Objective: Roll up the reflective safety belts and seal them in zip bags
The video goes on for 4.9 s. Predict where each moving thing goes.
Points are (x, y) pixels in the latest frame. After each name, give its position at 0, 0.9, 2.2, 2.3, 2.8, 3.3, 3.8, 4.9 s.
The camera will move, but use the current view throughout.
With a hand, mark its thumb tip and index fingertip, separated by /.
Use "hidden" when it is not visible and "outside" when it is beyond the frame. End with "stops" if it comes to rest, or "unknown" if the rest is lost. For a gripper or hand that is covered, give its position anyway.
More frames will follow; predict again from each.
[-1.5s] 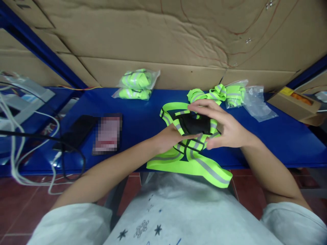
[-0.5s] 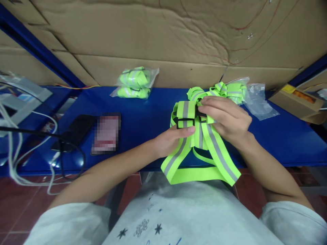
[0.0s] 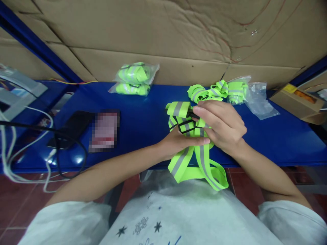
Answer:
neon green reflective safety belt: (192, 133) (191, 132) (188, 128) (186, 128) (191, 133) (194, 129) (190, 132) (196, 135)
left hand: (211, 141)/(207, 125) (175, 91)/(192, 96) unknown
right hand: (203, 123)/(189, 110) (203, 131)/(186, 110) (197, 117)/(197, 90) (195, 123)/(194, 92) (199, 124)/(203, 109) (200, 118)/(208, 101) (201, 123)/(195, 106) (201, 122)/(194, 112)

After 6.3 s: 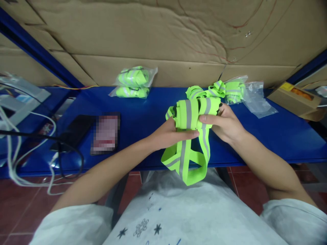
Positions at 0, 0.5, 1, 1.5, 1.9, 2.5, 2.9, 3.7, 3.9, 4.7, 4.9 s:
neon green reflective safety belt: (193, 126) (193, 127) (194, 129) (196, 127) (194, 127) (194, 129) (200, 115) (201, 111) (201, 109) (191, 123) (190, 123)
left hand: (201, 133)/(202, 120) (198, 129)/(201, 123) (207, 140)/(207, 139) (192, 119)/(213, 137) (191, 113)/(209, 130) (201, 125)/(205, 125) (200, 121)/(204, 115) (202, 133)/(188, 101) (201, 133)/(185, 99) (206, 142)/(206, 133) (209, 146)/(208, 138)
right hand: (199, 118)/(197, 111) (194, 121)/(195, 105) (206, 131)/(194, 115) (207, 124)/(193, 117) (207, 125)/(190, 121) (195, 124)/(192, 115) (205, 103)/(203, 97) (208, 99)/(207, 91) (205, 102)/(207, 92) (195, 120)/(188, 105) (191, 119)/(185, 105)

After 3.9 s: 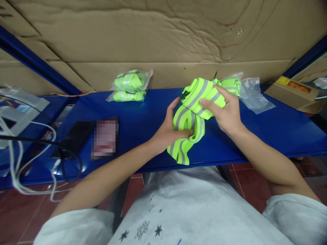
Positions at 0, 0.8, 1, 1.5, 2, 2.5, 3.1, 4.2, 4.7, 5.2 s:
neon green reflective safety belt: (196, 109) (187, 123) (186, 123) (190, 121) (188, 122) (188, 122) (187, 127) (188, 115) (181, 115) (185, 112)
left hand: (197, 132)/(181, 99) (203, 141)/(203, 132) (206, 145)/(205, 137) (198, 150)/(204, 137) (207, 139)/(205, 137) (203, 145)/(204, 137) (182, 108)/(203, 133) (188, 121)/(195, 118) (178, 107)/(183, 106) (186, 125)/(182, 105)
right hand: (200, 101)/(201, 91) (191, 120)/(183, 105) (187, 119)/(180, 105) (193, 113)/(190, 98) (192, 112)/(183, 101) (191, 113)/(184, 100) (192, 122)/(181, 113) (189, 118)/(187, 101) (191, 128)/(178, 104) (184, 119)/(181, 100)

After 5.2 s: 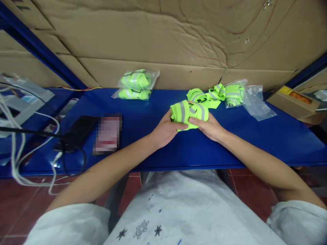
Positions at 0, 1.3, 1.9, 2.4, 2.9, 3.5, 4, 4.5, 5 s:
neon green reflective safety belt: (189, 114) (189, 117) (190, 120) (190, 120) (184, 116) (187, 117) (187, 117) (183, 114) (180, 111)
clear plastic zip bag: (256, 101) (256, 101) (254, 101) (277, 76) (214, 120) (209, 115) (208, 96) (208, 96) (193, 97)
left hand: (190, 126)/(187, 107) (195, 124)/(192, 113) (195, 127)/(193, 116) (195, 127)/(193, 117) (190, 121)/(186, 108) (193, 123)/(190, 111) (193, 122)/(191, 114) (192, 120)/(187, 110) (189, 116)/(182, 105)
right hand: (188, 120)/(185, 101) (218, 88)/(213, 80) (261, 96)/(259, 99) (283, 82)/(290, 75) (212, 106)/(208, 102) (203, 119)/(203, 120) (206, 113)/(205, 113) (200, 123)/(200, 122) (198, 120)/(198, 120)

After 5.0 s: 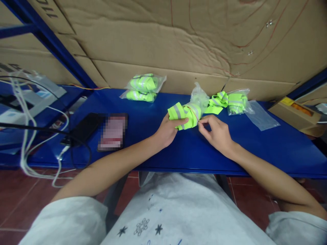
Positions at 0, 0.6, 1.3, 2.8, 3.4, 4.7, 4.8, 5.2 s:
neon green reflective safety belt: (184, 115) (187, 112) (189, 118) (193, 124) (193, 122) (191, 124) stops
clear plastic zip bag: (197, 102) (203, 105) (198, 108) (204, 112) (203, 111) (197, 108) stops
left hand: (192, 120)/(186, 110) (193, 120)/(183, 109) (182, 123)/(185, 112) (194, 130)/(194, 119) (188, 126)/(194, 121) (195, 125)/(192, 115) (194, 124)/(190, 117) (193, 123)/(190, 119)
right hand: (201, 124)/(201, 124) (190, 130)/(194, 131) (196, 125)/(198, 126) (200, 120)/(203, 126) (196, 126)/(200, 126) (197, 123)/(202, 121) (194, 127)/(200, 122) (195, 125)/(200, 122)

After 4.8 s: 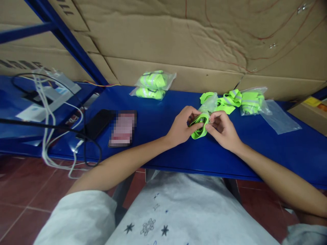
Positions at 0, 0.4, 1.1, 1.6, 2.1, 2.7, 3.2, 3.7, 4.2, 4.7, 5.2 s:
neon green reflective safety belt: (201, 124) (201, 124) (201, 127) (210, 126) (205, 121) (202, 128) (194, 130) (170, 124) (171, 130) (171, 134) (180, 128)
clear plastic zip bag: (208, 108) (207, 108) (202, 110) (202, 124) (197, 123) (197, 128) (181, 127) (173, 126) (172, 133) (170, 137) (179, 129)
left hand: (205, 124)/(200, 117) (204, 123)/(201, 119) (205, 126)/(201, 125) (205, 147)/(215, 111) (204, 135)/(204, 112) (203, 140)/(205, 119) (201, 137)/(201, 117) (196, 135)/(199, 128) (206, 140)/(207, 129) (200, 143)/(208, 135) (205, 142)/(207, 139)
right hand: (205, 127)/(211, 122) (206, 125)/(211, 123) (203, 129)/(211, 123) (216, 117)/(213, 111) (220, 123)/(210, 110) (206, 131)/(209, 125) (201, 135)/(198, 128) (193, 156)/(190, 145) (169, 117)/(161, 114) (145, 119)/(129, 121) (179, 106)/(171, 98)

